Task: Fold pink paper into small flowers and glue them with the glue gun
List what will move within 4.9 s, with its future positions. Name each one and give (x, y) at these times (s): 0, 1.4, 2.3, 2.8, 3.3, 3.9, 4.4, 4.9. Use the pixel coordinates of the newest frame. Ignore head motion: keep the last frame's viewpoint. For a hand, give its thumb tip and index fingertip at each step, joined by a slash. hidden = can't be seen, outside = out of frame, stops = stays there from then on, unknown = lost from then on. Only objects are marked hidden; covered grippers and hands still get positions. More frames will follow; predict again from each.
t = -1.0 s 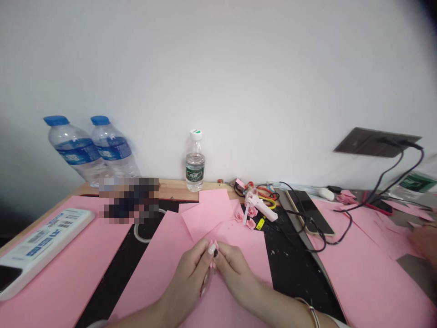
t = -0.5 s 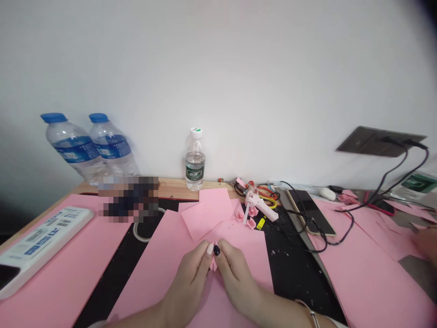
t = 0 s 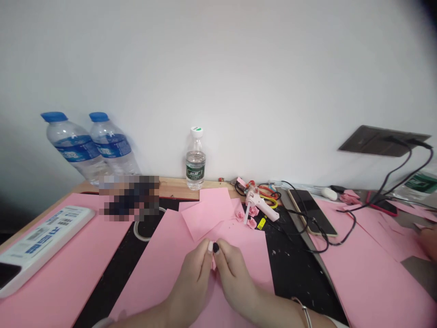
small folded pink paper flower: (213, 261) (214, 244) (213, 248) (212, 247) (213, 246) (214, 241) (211, 237) (212, 242)
left hand: (212, 246)/(212, 264) (217, 243)/(210, 258) (213, 246)/(208, 256) (215, 243)/(207, 253) (215, 240)/(208, 252) (204, 243)/(210, 252) (212, 239)/(210, 233) (210, 244)/(213, 246)
right hand: (215, 248)/(218, 266) (220, 243)/(224, 258) (222, 242)/(226, 255) (220, 245)/(226, 258) (218, 245)/(221, 257) (215, 237)/(217, 248) (216, 238)/(221, 250) (217, 244)/(223, 254)

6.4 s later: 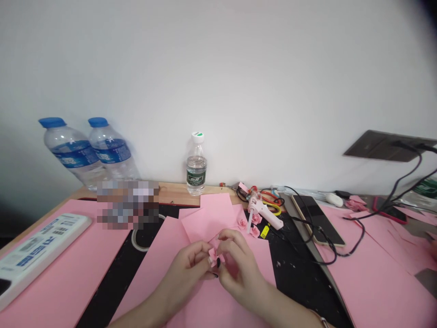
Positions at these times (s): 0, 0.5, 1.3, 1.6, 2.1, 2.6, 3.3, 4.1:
left hand: (222, 257)/(216, 263) (217, 252)/(219, 266) (217, 257)/(215, 269) (219, 250)/(223, 250) (223, 256)/(230, 246) (219, 251)/(227, 245) (219, 250)/(223, 250) (216, 246)/(212, 256)
right hand: (225, 266)/(216, 260) (224, 260)/(219, 257) (223, 269)/(214, 265) (224, 261)/(218, 256) (226, 261)/(219, 255) (226, 259)/(217, 254) (225, 259)/(213, 252) (226, 250)/(219, 255)

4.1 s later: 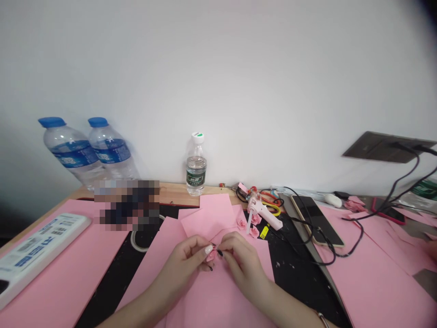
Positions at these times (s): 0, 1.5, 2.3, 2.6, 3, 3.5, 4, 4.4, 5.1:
small folded pink paper flower: (212, 254) (209, 243) (211, 248) (212, 249) (212, 249) (207, 241) (206, 241) (206, 241) (209, 246)
pale pink hot glue gun: (261, 210) (261, 210) (261, 210) (261, 210) (261, 210) (261, 210) (259, 207) (276, 205) (254, 229)
left hand: (216, 246)/(211, 256) (212, 243)/(214, 240) (216, 250)/(217, 249) (218, 252)/(219, 247) (217, 250)/(210, 251) (211, 241)/(206, 241) stops
right hand: (226, 250)/(218, 256) (228, 249)/(221, 243) (224, 254)/(220, 257) (226, 249)/(220, 256) (227, 249)/(221, 254) (283, 207)/(278, 196) (263, 215)/(261, 205) (268, 205)/(269, 213) (251, 243)/(250, 236)

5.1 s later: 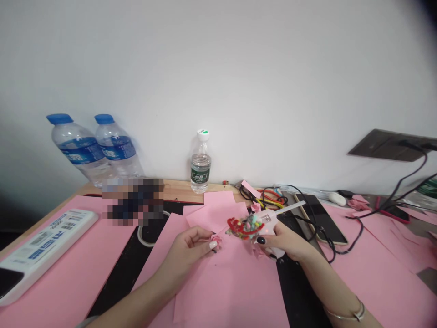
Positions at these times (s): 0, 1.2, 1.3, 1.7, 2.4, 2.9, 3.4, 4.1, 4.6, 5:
small folded pink paper flower: (216, 242) (217, 243) (217, 243) (216, 243) (214, 240) (211, 237) (211, 236) (213, 239) (219, 247) (220, 250)
pale pink hot glue gun: (260, 226) (254, 232) (254, 232) (253, 231) (252, 231) (250, 232) (262, 216) (269, 205) (274, 207) (274, 207)
left hand: (220, 242)/(214, 240) (219, 245)/(214, 239) (219, 245)/(214, 238) (220, 244)/(214, 238) (217, 242)/(212, 235) (214, 237)/(209, 231) (214, 236)/(209, 231) (218, 239)/(211, 234) (224, 249)/(219, 242) (225, 253)/(220, 246)
right hand: (256, 239)/(255, 233) (247, 243)/(247, 238) (247, 243)/(246, 239) (246, 244)/(248, 240) (245, 243)/(244, 239) (241, 243)/(238, 243) (257, 222)/(258, 226) (278, 212)/(277, 199) (235, 251)/(232, 254) (238, 250)/(234, 256)

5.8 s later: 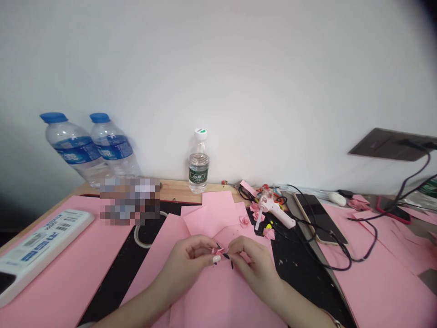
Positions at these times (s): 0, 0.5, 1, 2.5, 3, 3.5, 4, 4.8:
right hand: (232, 251)/(230, 260) (230, 251)/(227, 252) (225, 251)/(224, 254) (222, 250)/(228, 255) (222, 249)/(227, 254) (225, 248)/(228, 247) (231, 253)/(227, 261) (230, 254)/(226, 264)

